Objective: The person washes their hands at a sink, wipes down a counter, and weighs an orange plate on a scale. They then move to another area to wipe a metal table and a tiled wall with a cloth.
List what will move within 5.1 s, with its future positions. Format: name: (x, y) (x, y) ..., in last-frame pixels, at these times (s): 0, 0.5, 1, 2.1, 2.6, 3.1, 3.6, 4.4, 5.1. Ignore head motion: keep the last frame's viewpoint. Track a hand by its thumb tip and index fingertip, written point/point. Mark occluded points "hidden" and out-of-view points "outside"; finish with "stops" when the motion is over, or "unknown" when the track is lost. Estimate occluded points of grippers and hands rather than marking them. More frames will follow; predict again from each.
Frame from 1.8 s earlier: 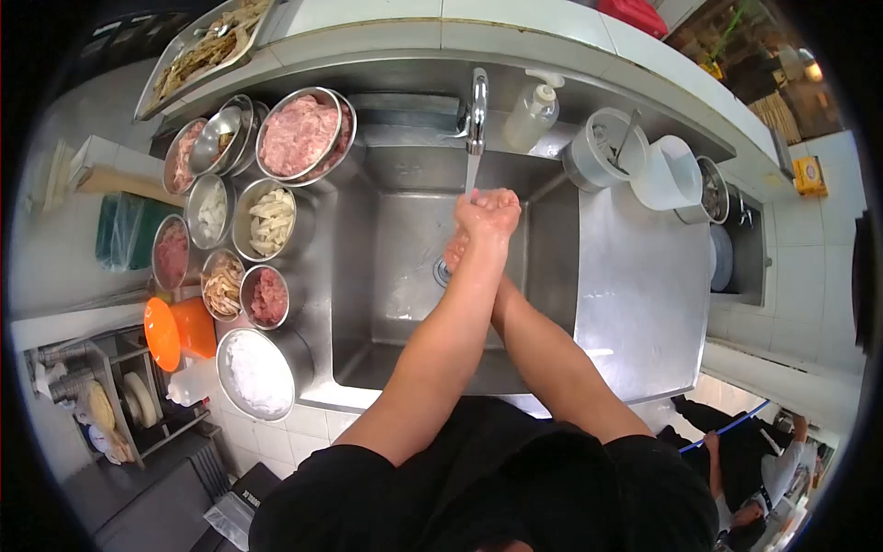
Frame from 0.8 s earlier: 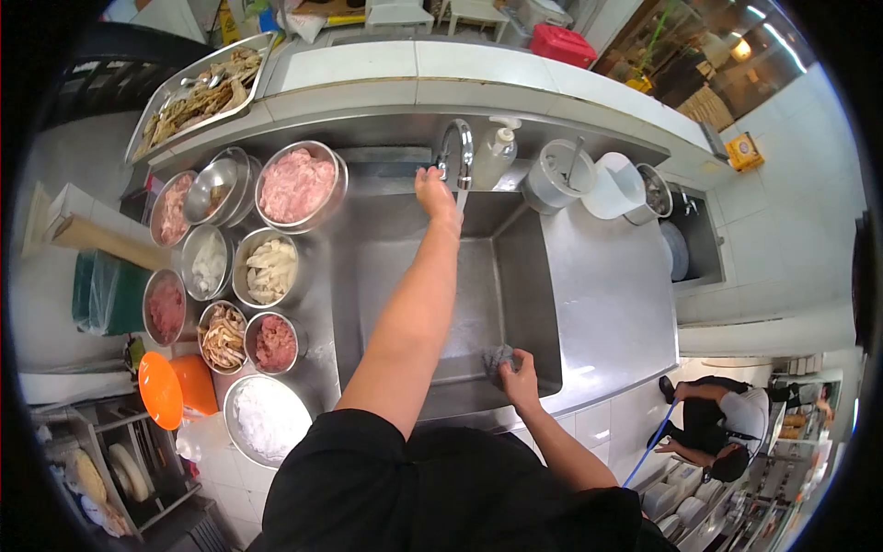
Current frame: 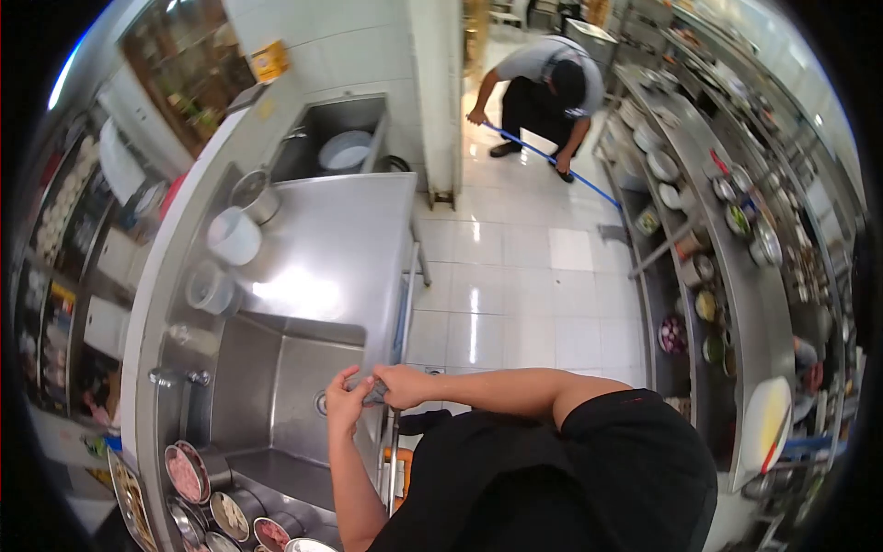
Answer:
gray cleaning cloth: (374, 391) (494, 403) (529, 451) (660, 418) (706, 353) (751, 335) (763, 319) (781, 316) (733, 233)
left hand: (373, 381)/(360, 369) (493, 410)/(478, 398) (518, 440)/(514, 443) (641, 404)/(638, 391) (703, 348)/(694, 357) (761, 338)/(760, 336) (639, 303)/(629, 300) (641, 337)/(630, 338) (637, 317)/(626, 318)
right hand: (387, 393)/(379, 380) (509, 402)/(506, 388) (555, 438)/(571, 417) (685, 411)/(680, 409) (700, 374)/(702, 363) (757, 353)/(745, 337) (765, 319)/(768, 321) (778, 309)/(785, 319) (736, 236)/(733, 224)

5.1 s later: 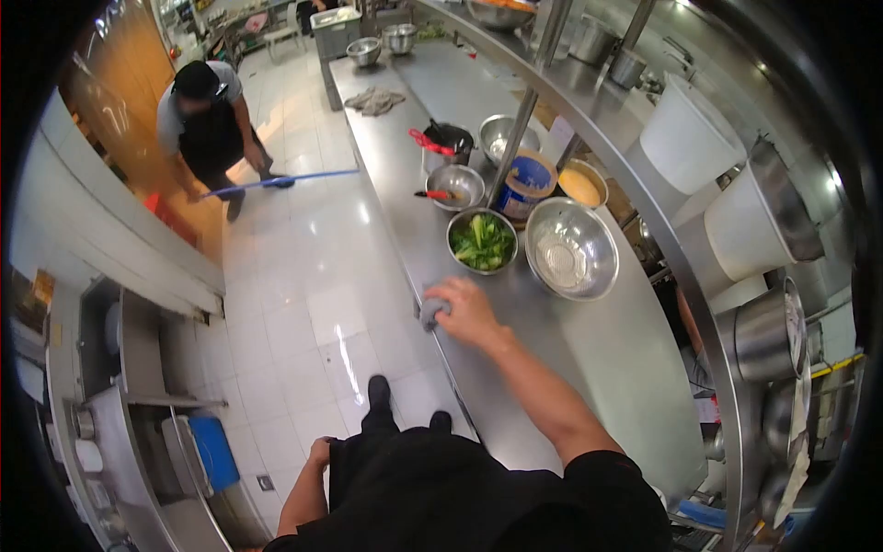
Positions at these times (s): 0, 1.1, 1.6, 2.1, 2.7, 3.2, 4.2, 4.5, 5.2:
gray cleaning cloth: (433, 312) (531, 6) outside outside outside outside (342, 474) (303, 522) (427, 459)
left hand: (344, 445)/(339, 442) (305, 347)/(303, 354) (313, 318)/(310, 322) (312, 313)/(307, 322) (298, 251)/(297, 257) (296, 257)/(294, 261) (332, 316)/(335, 314) (370, 358)/(369, 353) (425, 481)/(428, 476)
right hand: (442, 315)/(433, 292) (539, 13)/outside outside outside outside outside (346, 466)/(363, 489) (306, 518)/(311, 530) (247, 530)/(243, 526)

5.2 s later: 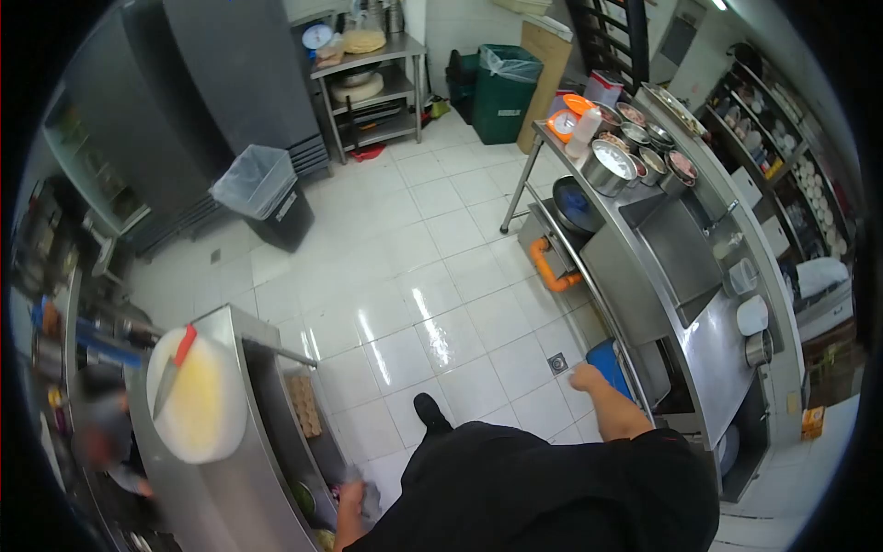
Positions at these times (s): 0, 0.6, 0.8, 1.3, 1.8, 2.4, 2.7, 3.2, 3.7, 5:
gray cleaning cloth: (366, 500) (376, 309) (386, 268) (377, 326) (380, 158) (419, 148) (450, 128) (476, 109) (567, 122) (566, 117)
left hand: (367, 478)/(366, 475) (385, 304)/(371, 302) (395, 264)/(380, 262) (389, 328)/(378, 332) (386, 152)/(373, 160) (426, 141)/(414, 153) (454, 120)/(448, 135) (479, 101)/(478, 115) (562, 118)/(569, 126) (567, 114)/(572, 120)
right hand: (567, 379)/(573, 374) (537, 406)/(540, 412) (551, 343)/(551, 350) (510, 183)/(512, 187) (499, 131)/(503, 135) (462, 86)/(458, 83) (418, 52)/(407, 43) stops

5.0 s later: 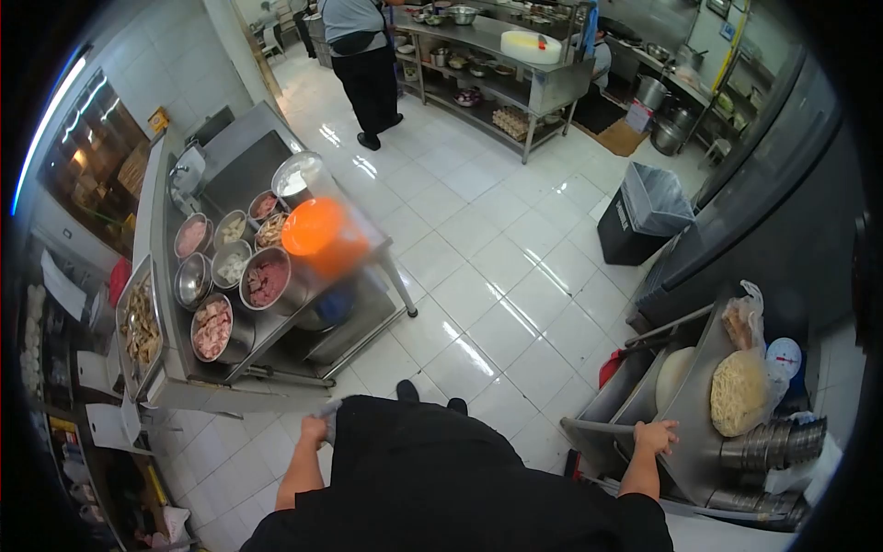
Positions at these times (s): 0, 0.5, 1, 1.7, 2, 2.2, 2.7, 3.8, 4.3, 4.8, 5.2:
gray cleaning cloth: (328, 415) (254, 342) (371, 343) (307, 212) (303, 242) (303, 212) (357, 192) (345, 231) (344, 225) (346, 221) (339, 227)
orange kitchen scale with round tray: (322, 235) (322, 235) (322, 235) (318, 239) (315, 242) (312, 241) (315, 235) (314, 249) stops
left hand: (326, 417)/(318, 414) (261, 358)/(248, 347) (364, 346)/(363, 329) (291, 242)/(293, 242) (284, 245)/(285, 245) (288, 242)/(290, 239) (283, 239)/(283, 235) stops
right hand: (644, 428)/(680, 424) (629, 425)/(659, 416) (388, 346)/(398, 336) (300, 240)/(300, 215) (317, 254)/(322, 250) (310, 235)/(311, 226) (362, 194)/(361, 195) (345, 245)/(337, 238) (351, 236)/(343, 236) stops

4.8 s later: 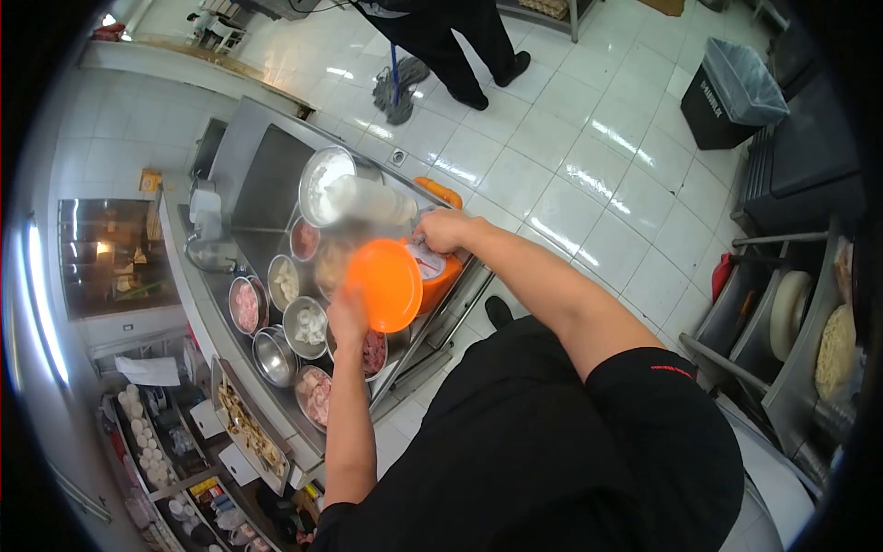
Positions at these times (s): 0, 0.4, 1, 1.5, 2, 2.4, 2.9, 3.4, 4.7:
gray cleaning cloth: (421, 229) (414, 241) (448, 266) (449, 267) (438, 271) (446, 286) (457, 235) (444, 244) (450, 217)
right hand: (438, 246)/(425, 241) (429, 247)/(419, 244) (454, 274)/(454, 272) (458, 277)/(439, 277) (452, 302)/(435, 291) (454, 318)/(434, 310) (462, 252)/(444, 232) (468, 259)/(458, 260) (457, 220)/(448, 214)

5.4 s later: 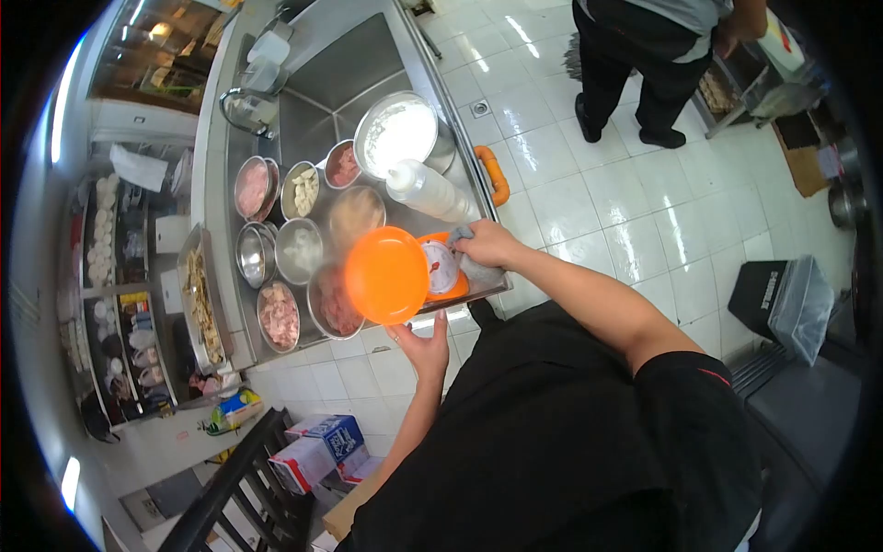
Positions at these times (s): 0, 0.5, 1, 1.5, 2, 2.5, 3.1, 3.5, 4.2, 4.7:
gray cleaning cloth: (464, 237) (475, 299) (468, 245) (470, 283) (473, 296) (481, 306) (476, 310) (472, 315) (470, 243) (434, 249)
left hand: (438, 312)/(400, 304) (430, 282)/(414, 278) (432, 287)/(414, 282) (433, 289)/(414, 283) (434, 290)/(415, 282) (417, 293)/(409, 285) stops
right hand: (458, 244)/(464, 242) (477, 301)/(469, 290) (477, 267)/(471, 259) (479, 291)/(473, 284) (476, 304)/(459, 293) (469, 309)/(454, 294) (469, 317)/(452, 299) (465, 317)/(445, 300) (473, 260)/(465, 250) (449, 269)/(423, 249)

